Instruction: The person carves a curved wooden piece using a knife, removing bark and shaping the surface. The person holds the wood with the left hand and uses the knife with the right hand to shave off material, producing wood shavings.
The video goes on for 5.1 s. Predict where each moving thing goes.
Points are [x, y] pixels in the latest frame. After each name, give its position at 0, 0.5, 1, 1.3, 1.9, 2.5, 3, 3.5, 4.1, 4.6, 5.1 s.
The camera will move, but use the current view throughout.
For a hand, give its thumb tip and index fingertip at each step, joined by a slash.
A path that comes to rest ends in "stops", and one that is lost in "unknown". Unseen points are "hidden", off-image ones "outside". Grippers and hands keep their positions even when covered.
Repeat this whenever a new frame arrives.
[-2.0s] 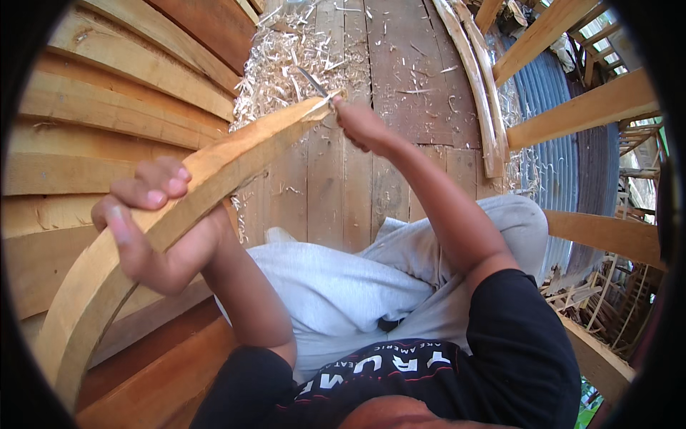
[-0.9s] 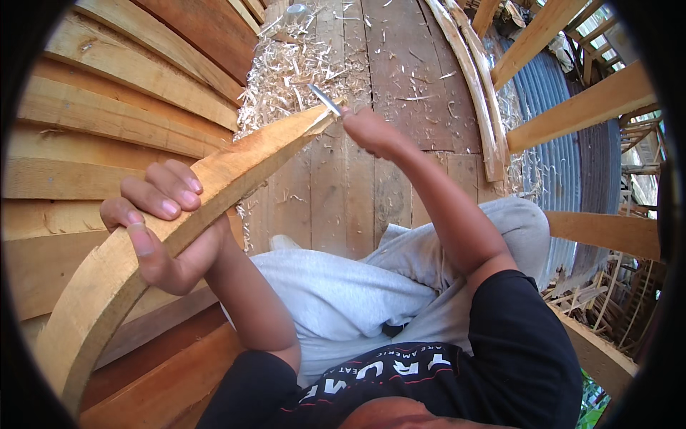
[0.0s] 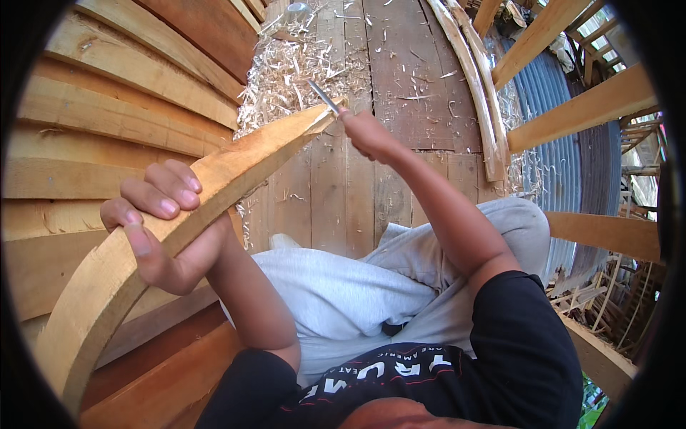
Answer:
long wooden piece with tapered tip: [191, 214] [188, 214] [188, 219] [188, 214] [176, 219] [143, 236] [139, 225] [137, 223] [135, 220] [113, 202] [128, 201]
knife with dark handle: [330, 103] [327, 101] [316, 105] [304, 107] [325, 93] [306, 126] [345, 113] [313, 122] [310, 116] [414, 88] [347, 50]
left hand: [130, 237]/[130, 213] [130, 238]/[131, 214] [132, 240]/[131, 215] [135, 242]/[132, 216] [138, 220]/[147, 211] [155, 195]/[141, 200] [160, 179]/[146, 188] [158, 174]/[148, 190] [159, 167]/[150, 188] [161, 148]/[155, 168] [163, 149]/[159, 170]
right hand: [339, 108]/[353, 136] [340, 106]/[356, 130] [332, 110]/[348, 136] [329, 110]/[342, 137] [338, 104]/[350, 128] [324, 117]/[335, 146] [351, 117]/[359, 132] [334, 120]/[340, 139] [328, 114]/[337, 130] [415, 92]/[419, 96] [369, 73]/[365, 86]

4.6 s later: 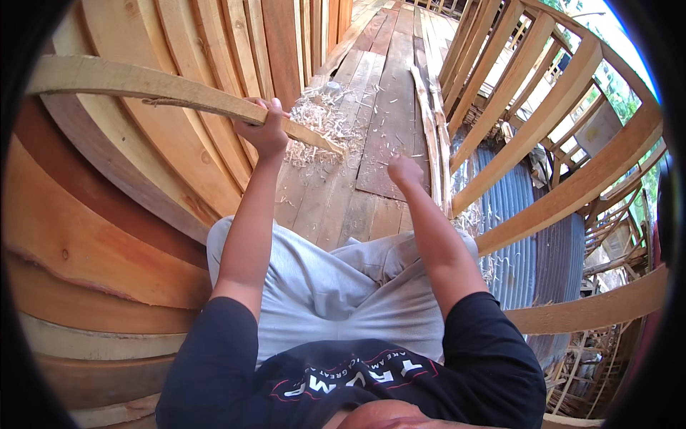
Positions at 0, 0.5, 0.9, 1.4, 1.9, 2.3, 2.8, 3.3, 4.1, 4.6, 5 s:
long wooden piece with tapered tip: [230, 105] [242, 109] [243, 117] [246, 123] [249, 125] [251, 125] [249, 126] [250, 128] [248, 125] [244, 127] [241, 125]
knife with dark handle: [393, 156] [361, 116] [338, 138] [323, 139] [390, 123] [390, 110] [335, 151] [322, 150] [354, 161] [326, 151] [329, 151]
left hand: [276, 100]/[265, 107] [281, 100]/[271, 107] [280, 103]/[267, 111] [272, 109]/[260, 111] [270, 109]/[258, 111] [270, 108]/[258, 112] [273, 110]/[258, 112] [271, 114]/[259, 114] [269, 112]/[257, 114] stops
right hand: [393, 157]/[396, 163] [369, 131]/[364, 141] [348, 148]/[341, 155] [329, 140]/[339, 159] [395, 107]/[386, 124] [384, 116]/[388, 125] [338, 153]/[342, 165] [341, 147]/[342, 168] [360, 161]/[360, 175] [342, 150]/[342, 168] [342, 147]/[344, 171]

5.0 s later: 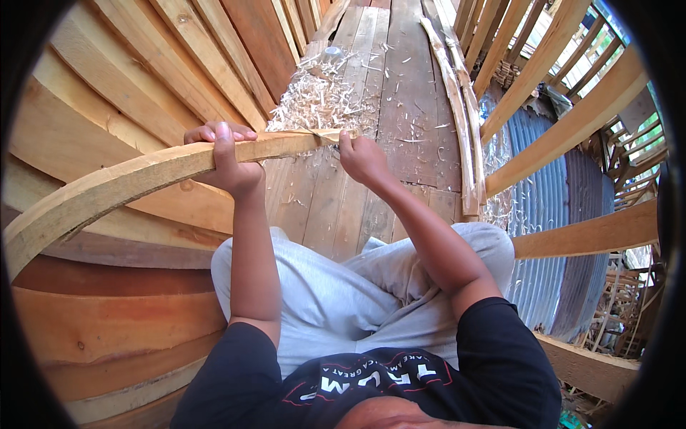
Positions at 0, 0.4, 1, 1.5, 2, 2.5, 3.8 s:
long wooden piece with tapered tip: [195, 159] [198, 158] [199, 158] [200, 161] [199, 155] [214, 166] [278, 55]
knife with dark handle: [329, 139] [340, 106] [356, 145] [344, 144] [350, 133] [342, 126] [380, 96]
left hand: [223, 125]/[211, 134] [221, 123]/[211, 133] [222, 126]/[211, 132] [222, 129]/[211, 133] [220, 121]/[207, 127] [226, 126]/[223, 124] [364, 77]/[311, 64]
right hand: [344, 133]/[351, 159] [347, 130]/[356, 143] [371, 168]/[373, 167] [368, 177]/[366, 169] [351, 151]/[369, 133] [357, 160]/[371, 147] [405, 115]/[410, 121]

